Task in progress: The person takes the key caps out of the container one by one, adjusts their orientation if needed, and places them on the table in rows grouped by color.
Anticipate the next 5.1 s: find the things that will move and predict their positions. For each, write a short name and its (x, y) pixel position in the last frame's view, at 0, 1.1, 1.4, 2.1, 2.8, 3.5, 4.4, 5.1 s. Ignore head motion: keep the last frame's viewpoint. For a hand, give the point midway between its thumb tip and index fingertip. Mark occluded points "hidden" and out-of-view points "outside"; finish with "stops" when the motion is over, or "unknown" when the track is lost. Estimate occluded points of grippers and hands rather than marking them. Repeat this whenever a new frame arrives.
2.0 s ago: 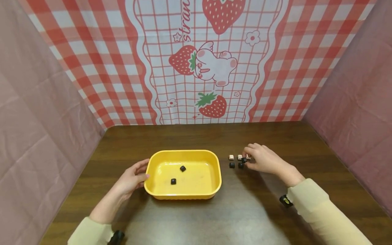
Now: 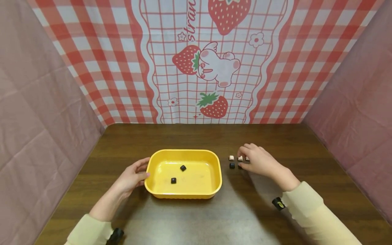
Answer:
black key cap: (173, 180) (173, 180) (173, 180) (173, 180) (174, 182) (180, 179) (196, 172) (216, 162)
right hand: (242, 161) (202, 168) (192, 173) (180, 178) (180, 181) (184, 179) (199, 172) (220, 163)

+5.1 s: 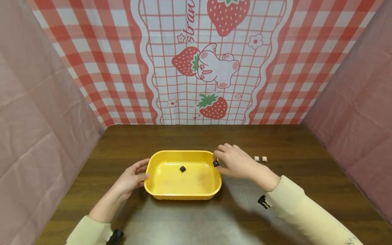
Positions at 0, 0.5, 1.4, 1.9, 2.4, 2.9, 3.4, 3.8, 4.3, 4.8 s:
black key cap: (216, 163) (233, 162) (255, 164) (258, 167) (258, 167) (257, 168) hidden hidden hidden hidden
right hand: (219, 164) (237, 164) (258, 165) (261, 167) (261, 167) (260, 166) (253, 162) (242, 159) (224, 157) (208, 158)

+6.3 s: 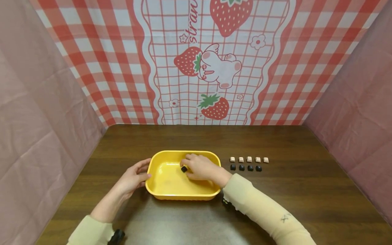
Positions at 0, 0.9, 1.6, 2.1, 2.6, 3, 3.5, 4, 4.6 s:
black key cap: (184, 169) (188, 172) (196, 166) (210, 160) (231, 156) (248, 156) (261, 161) (268, 166) (267, 168)
right hand: (188, 169) (192, 171) (200, 167) (213, 162) (234, 158) (250, 157) (264, 162) (269, 166) (270, 169)

